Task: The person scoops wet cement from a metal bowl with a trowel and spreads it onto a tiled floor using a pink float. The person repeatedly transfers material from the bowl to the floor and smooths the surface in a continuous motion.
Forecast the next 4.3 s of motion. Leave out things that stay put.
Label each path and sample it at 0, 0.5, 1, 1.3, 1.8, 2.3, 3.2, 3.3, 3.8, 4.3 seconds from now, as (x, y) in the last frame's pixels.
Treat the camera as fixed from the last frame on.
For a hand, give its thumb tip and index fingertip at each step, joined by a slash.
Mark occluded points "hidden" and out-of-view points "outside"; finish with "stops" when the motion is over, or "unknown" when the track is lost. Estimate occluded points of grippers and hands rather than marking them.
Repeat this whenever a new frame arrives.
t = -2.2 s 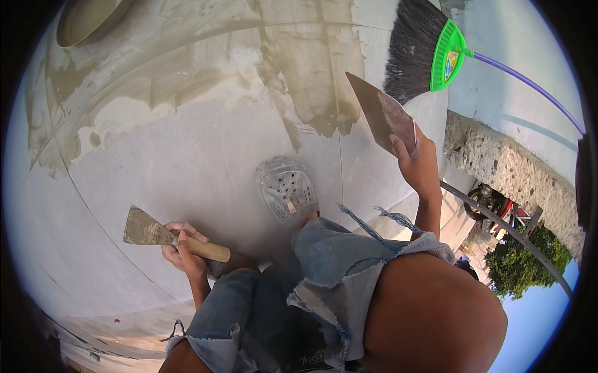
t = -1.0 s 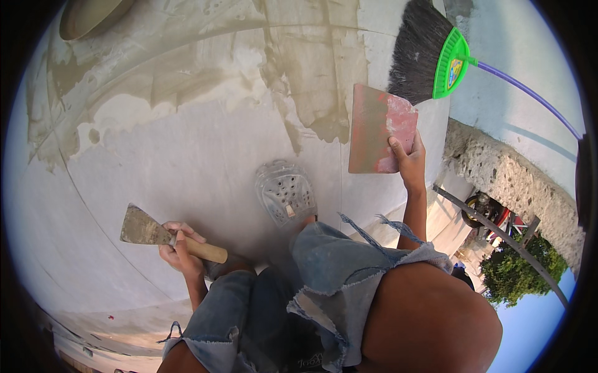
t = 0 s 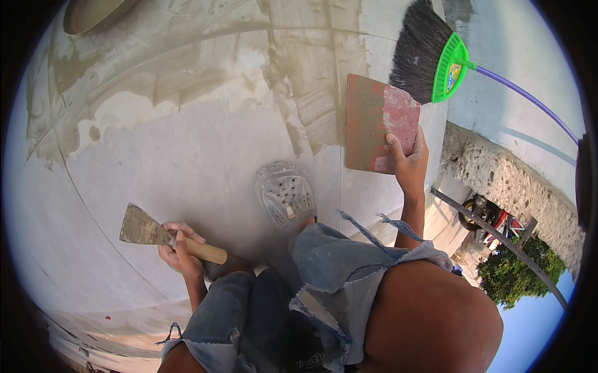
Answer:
pink rectangular float: (381, 125) (400, 74) (394, 62) (395, 63) (394, 122) (388, 163) (366, 163) (362, 146) (358, 148) (371, 103)
right hand: (389, 136)/(398, 124) (401, 96)/(434, 93) (392, 84)/(433, 86) (394, 83)/(428, 84) (387, 144)/(405, 139) (380, 184)/(397, 175) (384, 167)/(393, 162) (379, 153)/(389, 149) (376, 154)/(390, 148) (391, 111)/(403, 105)

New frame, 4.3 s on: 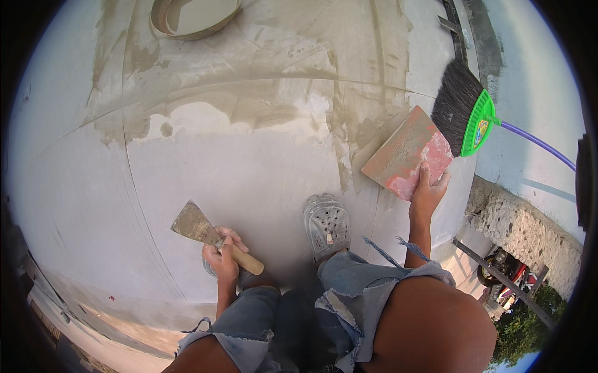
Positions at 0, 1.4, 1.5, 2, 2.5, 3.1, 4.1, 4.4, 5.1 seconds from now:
pink rectangular float: (409, 155) (152, 127) (153, 127) (185, 54) (145, 62) (130, 114) (119, 135) (117, 175) (161, 103)
wooden-handled metal trowel: (211, 236) (235, 231) (235, 231) (239, 225) (233, 224) stops
left hand: (226, 238)/(225, 231) (247, 235)/(250, 232) (246, 234)/(250, 232) (253, 231)/(258, 227) (246, 230)/(249, 221) (240, 230)/(243, 222) (239, 230)/(244, 221) (241, 232)/(245, 226) (243, 232)/(244, 221)
right hand: (426, 163)/(436, 158) (158, 121)/(163, 94) (159, 120)/(162, 93) (184, 52)/(177, 30) (145, 62)/(137, 45) (152, 122)/(135, 104) (144, 140)/(125, 126) (142, 175)/(117, 165) (160, 95)/(157, 73)

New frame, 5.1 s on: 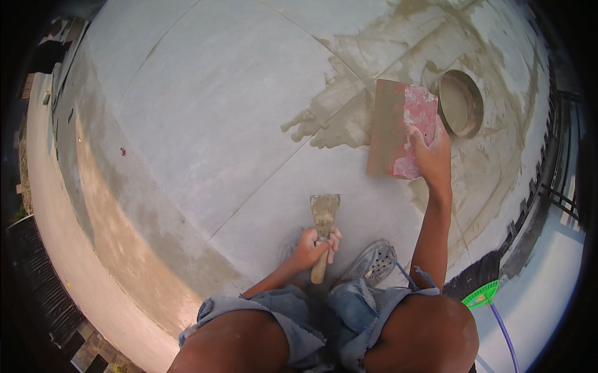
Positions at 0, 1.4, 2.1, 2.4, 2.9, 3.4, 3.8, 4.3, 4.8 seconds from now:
pink rectangular float: (402, 129) (318, 110) (366, 129) (372, 168) (355, 138) (359, 131) (407, 96) (382, 97) (380, 136)
wooden-handled metal trowel: (323, 231) (318, 231) (315, 229) (314, 232) stops
left hand: (328, 241)/(337, 236) (324, 242)/(332, 238) (321, 241)/(330, 235) (320, 243)/(330, 239) stops
right hand: (413, 130)/(417, 113) (333, 109)/(335, 113) (377, 146)/(361, 135) (376, 190)/(364, 177) (361, 158)/(349, 151) (365, 151)/(352, 142) (415, 117)/(415, 95) (393, 121)/(390, 103) (391, 152)/(396, 130)

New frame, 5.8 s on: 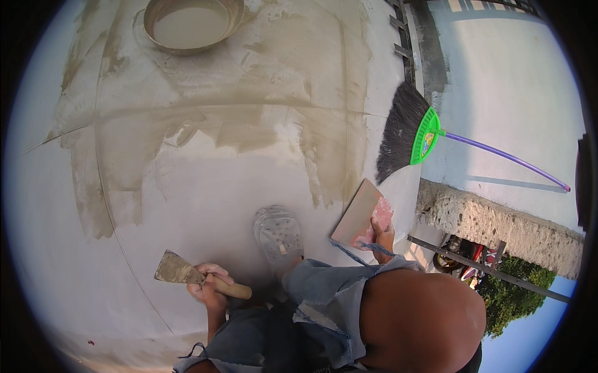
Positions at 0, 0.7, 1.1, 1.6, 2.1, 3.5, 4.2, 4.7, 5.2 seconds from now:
pink rectangular float: (364, 216) (357, 155) (266, 124) (152, 127) outside (92, 180) (169, 135) (150, 158) (105, 155)
wooden-handled metal trowel: (196, 276) (198, 275) (202, 267) (209, 261) (217, 261) (216, 256) (215, 261) stops
left hand: (208, 276)/(211, 268) (208, 276)/(212, 268) (216, 269)/(216, 261) (221, 261)/(222, 253) (227, 264)/(231, 257) (226, 257)/(229, 249) (226, 261)/(228, 254) stops
right hand: (374, 217)/(379, 209) (362, 153)/(369, 141) (270, 118)/(280, 97) (149, 106)/(157, 74) outside (114, 171)/(101, 160) (170, 128)/(173, 111) (153, 155)/(155, 140) (109, 160)/(110, 153)

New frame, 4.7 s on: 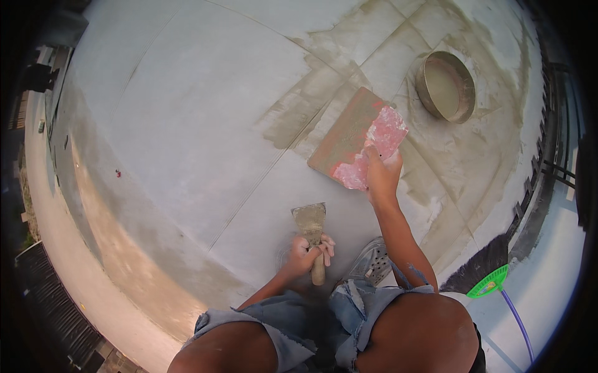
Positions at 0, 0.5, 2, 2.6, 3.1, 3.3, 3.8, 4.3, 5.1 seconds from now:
pink rectangular float: (359, 140) (351, 107) (310, 121) (321, 126) (354, 157) (342, 148) (329, 141) (342, 153) (331, 148)
right hand: (366, 142)/(371, 134) (355, 114)/(352, 110) (317, 118)/(322, 120) (334, 133)/(327, 136) (362, 179)/(347, 167) (350, 169)/(336, 159) (334, 160)/(321, 153) (347, 173)/(333, 164) (335, 169)/(323, 162)

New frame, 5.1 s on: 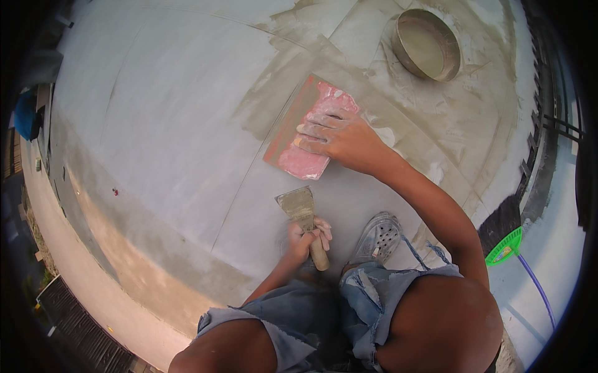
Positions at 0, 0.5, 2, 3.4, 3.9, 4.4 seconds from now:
pink rectangular float: (311, 128) (359, 133) (370, 154) stops
wooden-handled metal trowel: (306, 223) (297, 220) (423, 54) (437, 50) (425, 82) (369, 156)
round metal cement bowl: (427, 45) (427, 45) (422, 45) (424, 44) (412, 80) (377, 139)
left hand: (315, 233)/(325, 226) (307, 230)/(316, 223) (395, 40)/(379, 45) (397, 30)/(383, 40) (366, 62)/(366, 65) (321, 136)/(328, 121)
right hand: (320, 149)/(306, 144) (376, 159)/(371, 131) (440, 76)/(435, 63) (454, 65)/(446, 54) (442, 102)/(435, 85) (381, 203)/(383, 166)

